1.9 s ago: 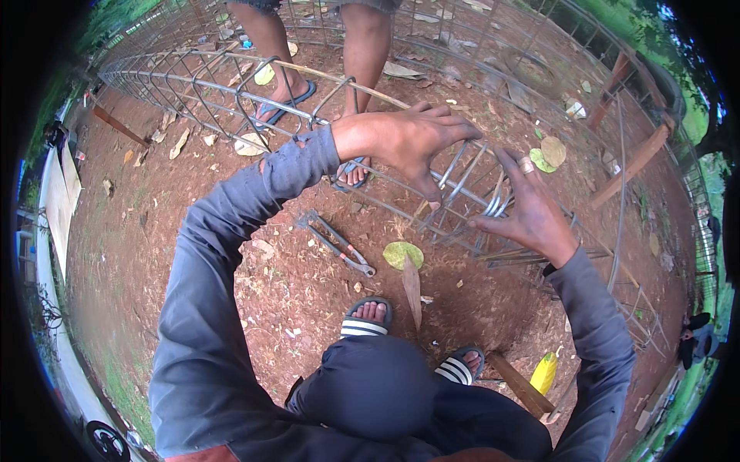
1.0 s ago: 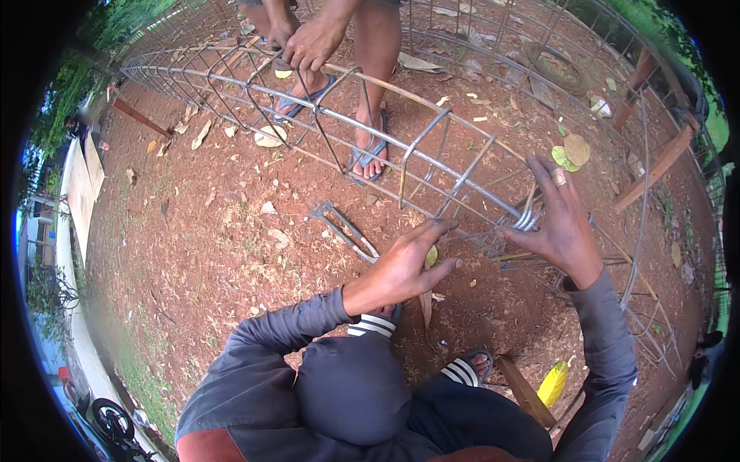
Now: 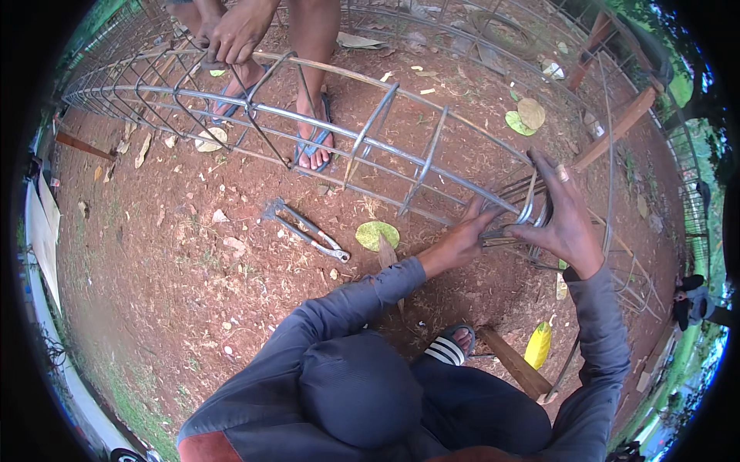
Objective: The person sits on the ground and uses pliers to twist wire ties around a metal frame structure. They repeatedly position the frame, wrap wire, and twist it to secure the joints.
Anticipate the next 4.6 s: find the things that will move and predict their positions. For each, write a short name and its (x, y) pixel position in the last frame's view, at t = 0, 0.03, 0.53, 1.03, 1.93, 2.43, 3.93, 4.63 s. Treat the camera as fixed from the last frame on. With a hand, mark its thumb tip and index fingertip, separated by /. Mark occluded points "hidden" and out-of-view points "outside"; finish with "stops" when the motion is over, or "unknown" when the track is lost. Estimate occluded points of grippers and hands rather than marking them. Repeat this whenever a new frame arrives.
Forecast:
bunch of steel stirrups: (532, 206) (537, 204) (553, 213) (553, 213) (522, 204) (554, 215) (596, 251) (604, 249)
rectangular steel stirrup: (370, 133) (370, 133) (370, 133) (370, 133) (389, 114) (382, 134) stops
rectangular steel stirrup: hidden hidden (513, 183) (439, 149) (467, 167) (467, 167) (525, 207) (545, 214)
rectangular steel stirrup: hidden hidden hidden hidden hidden hidden (544, 214) (558, 223)
left hand: (483, 244)/(505, 207) (483, 245)/(507, 210) (475, 222)/(493, 199) (473, 231)/(466, 183) (382, 122)/(391, 93) (367, 140)/(369, 103) (493, 212)/(546, 151) (544, 236)/(585, 190)
right hand: (519, 233)/(542, 154) (521, 233)/(544, 154) (508, 234)/(535, 140) (425, 183)/(447, 96) (489, 223)/(508, 131) (530, 232)/(556, 162) (565, 262)/(592, 200) (566, 267)/(606, 207)

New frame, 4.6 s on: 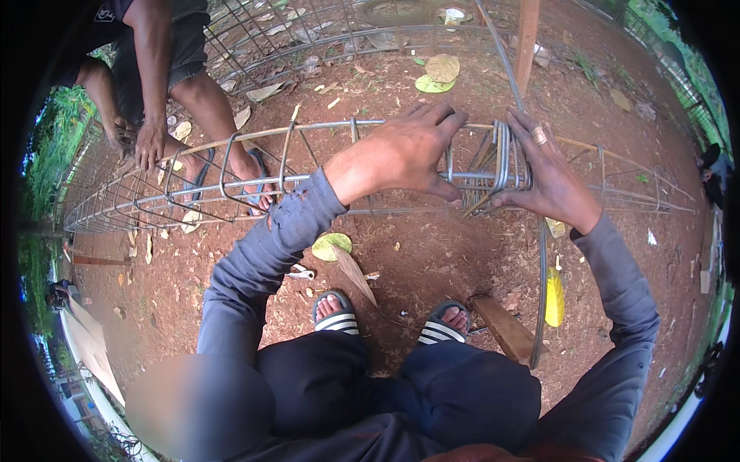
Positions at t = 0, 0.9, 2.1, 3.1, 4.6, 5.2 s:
long steel rebar cage: (347, 173) (411, 164) (429, 176) (429, 186) (405, 190) (429, 192)
bunch of steel stirrups: (503, 162) (513, 181) stops
straight steel support rod: (523, 115) (512, 142) (497, 91) (504, 114) (472, 98) (472, 98)
left hand: (445, 185)/(463, 112) (503, 106)/(520, 102) (475, 34)/(498, 38) (480, 70)/(502, 68) (451, 134)/(406, 162) (447, 142)/(408, 165)
right hand: (498, 204)/(510, 113) (598, 178)/(557, 157) (621, 196)/(598, 151) (608, 206)/(587, 163) (595, 198)/(578, 163) (580, 204)/(546, 195)

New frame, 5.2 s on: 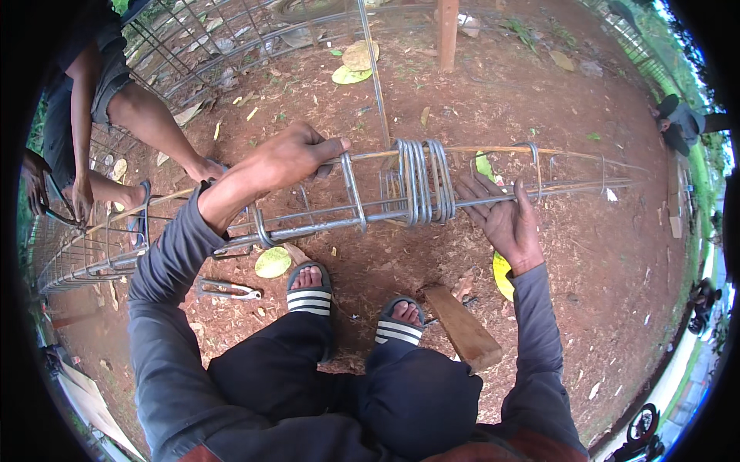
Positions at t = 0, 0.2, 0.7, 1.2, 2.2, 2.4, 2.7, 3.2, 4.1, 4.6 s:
bunch of steel stirrups: (424, 181) (424, 181) (424, 181) (424, 181) (424, 181) (419, 170) (414, 177) (396, 186) (473, 174) (473, 174)
right hand: (516, 181)/(478, 175) (471, 259)/(473, 204) (490, 218)/(485, 136) (490, 198)/(483, 123) (445, 244)/(438, 140) (433, 224)/(420, 124) (505, 214)/(507, 132) (408, 224)/(402, 133) (449, 252)/(438, 209) (382, 161)/(394, 147)

